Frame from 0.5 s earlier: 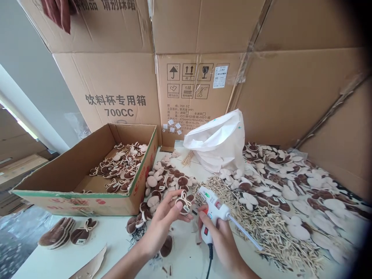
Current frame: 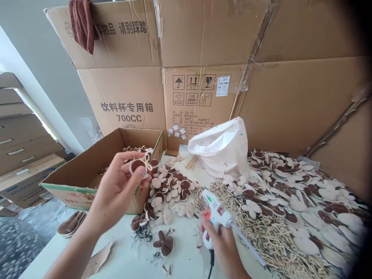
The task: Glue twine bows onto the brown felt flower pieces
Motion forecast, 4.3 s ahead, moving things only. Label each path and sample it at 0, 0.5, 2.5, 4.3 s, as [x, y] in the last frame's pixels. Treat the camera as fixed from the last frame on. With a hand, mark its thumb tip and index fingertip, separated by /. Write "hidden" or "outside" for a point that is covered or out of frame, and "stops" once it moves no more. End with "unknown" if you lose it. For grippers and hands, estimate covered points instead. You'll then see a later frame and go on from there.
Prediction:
brown felt piece with twine bow: [144, 166] [119, 161] hidden hidden
brown felt flower piece: [164, 244] [164, 244] [173, 200] [178, 200]
left hand: [146, 169]/[144, 158] [122, 162]/[119, 155] [174, 198]/[173, 211] [177, 200]/[177, 199]

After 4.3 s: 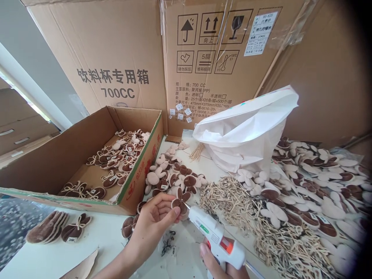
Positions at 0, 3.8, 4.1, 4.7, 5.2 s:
brown felt flower piece: [181, 205] [202, 250] stops
twine bow: hidden [211, 199] [207, 196] [204, 197] [191, 197]
left hand: [179, 206]/[178, 201] [214, 199]/[211, 199] [212, 193]/[207, 196] [209, 197]/[203, 200] [189, 191]/[191, 194]

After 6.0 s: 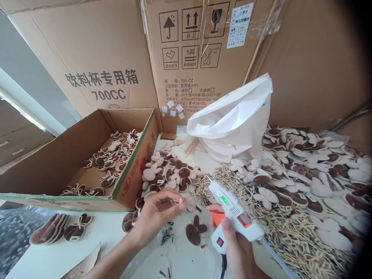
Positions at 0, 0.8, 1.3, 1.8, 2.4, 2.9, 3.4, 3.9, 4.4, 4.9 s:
twine bow: [179, 201] [197, 227] [199, 229] [200, 231] [201, 233] [201, 232] [201, 238] stops
left hand: [185, 204]/[183, 204] [194, 215]/[195, 224] [195, 219]/[197, 226] [195, 225]/[195, 216] [196, 224]/[197, 220] [196, 223]/[198, 219] [192, 241]/[202, 233] [197, 250]/[200, 238] [197, 248]/[199, 239] [197, 238]/[199, 239]
right hand: [225, 214]/[211, 209] [220, 212]/[210, 207] [217, 212]/[209, 209] [219, 212]/[209, 209] [218, 212]/[208, 208] stops

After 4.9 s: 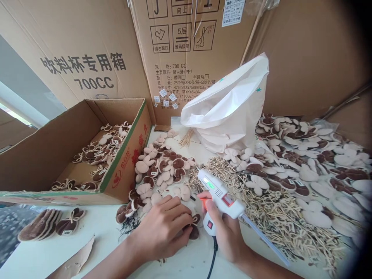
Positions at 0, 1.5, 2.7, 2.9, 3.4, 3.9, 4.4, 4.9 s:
brown felt flower piece: [193, 228] [196, 232] [195, 238] [194, 231] [172, 201] [163, 183] [166, 185] [167, 187]
twine bow: [195, 222] [196, 226] [199, 229] [196, 223] [178, 196] [170, 182] [175, 186] [176, 188]
left hand: [190, 225]/[191, 225] [191, 233]/[190, 235] [203, 243]/[196, 235] [201, 239]/[199, 222] [183, 201]/[182, 190] [172, 188]/[166, 174] [175, 191]/[166, 185] [176, 195]/[165, 176]
right hand: [208, 198]/[201, 198] [208, 198]/[201, 198] [207, 196]/[202, 198] [207, 195]/[202, 198] [210, 194]/[204, 197] [206, 201]/[200, 206] stops

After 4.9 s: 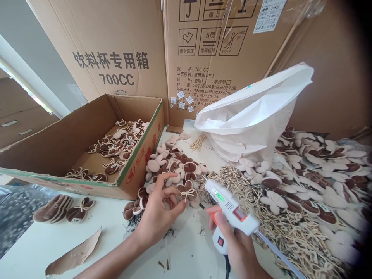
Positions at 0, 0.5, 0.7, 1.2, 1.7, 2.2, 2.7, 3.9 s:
white hot glue gun: [230, 213] [231, 209] [229, 209] [226, 210] [227, 209] [226, 209] [222, 212] [226, 209]
brown felt flower piece: [187, 191] [201, 209] [198, 211] [196, 212] [197, 212] [199, 213] [197, 218] [197, 212]
twine bow: [187, 193] [201, 212] [200, 214] [197, 215] [197, 214] [198, 215] [196, 220] [197, 214]
left hand: [187, 200]/[177, 178] [198, 219]/[199, 202] [198, 213]/[198, 204] [188, 196]/[186, 205] [176, 190]/[172, 209] [191, 208]/[195, 210] [188, 212]/[193, 216] [180, 198]/[178, 198]
right hand: [218, 210]/[210, 214] [207, 213]/[206, 204] [206, 214]/[206, 205] [203, 218]/[204, 210] [204, 215]/[206, 207] [203, 218]/[203, 207] [203, 220]/[202, 211] [205, 215]/[206, 207]

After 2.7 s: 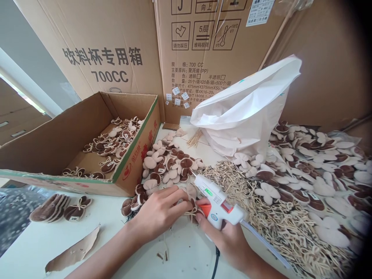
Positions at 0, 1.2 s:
left hand: [184, 205]/[190, 209] [177, 192]/[175, 193]

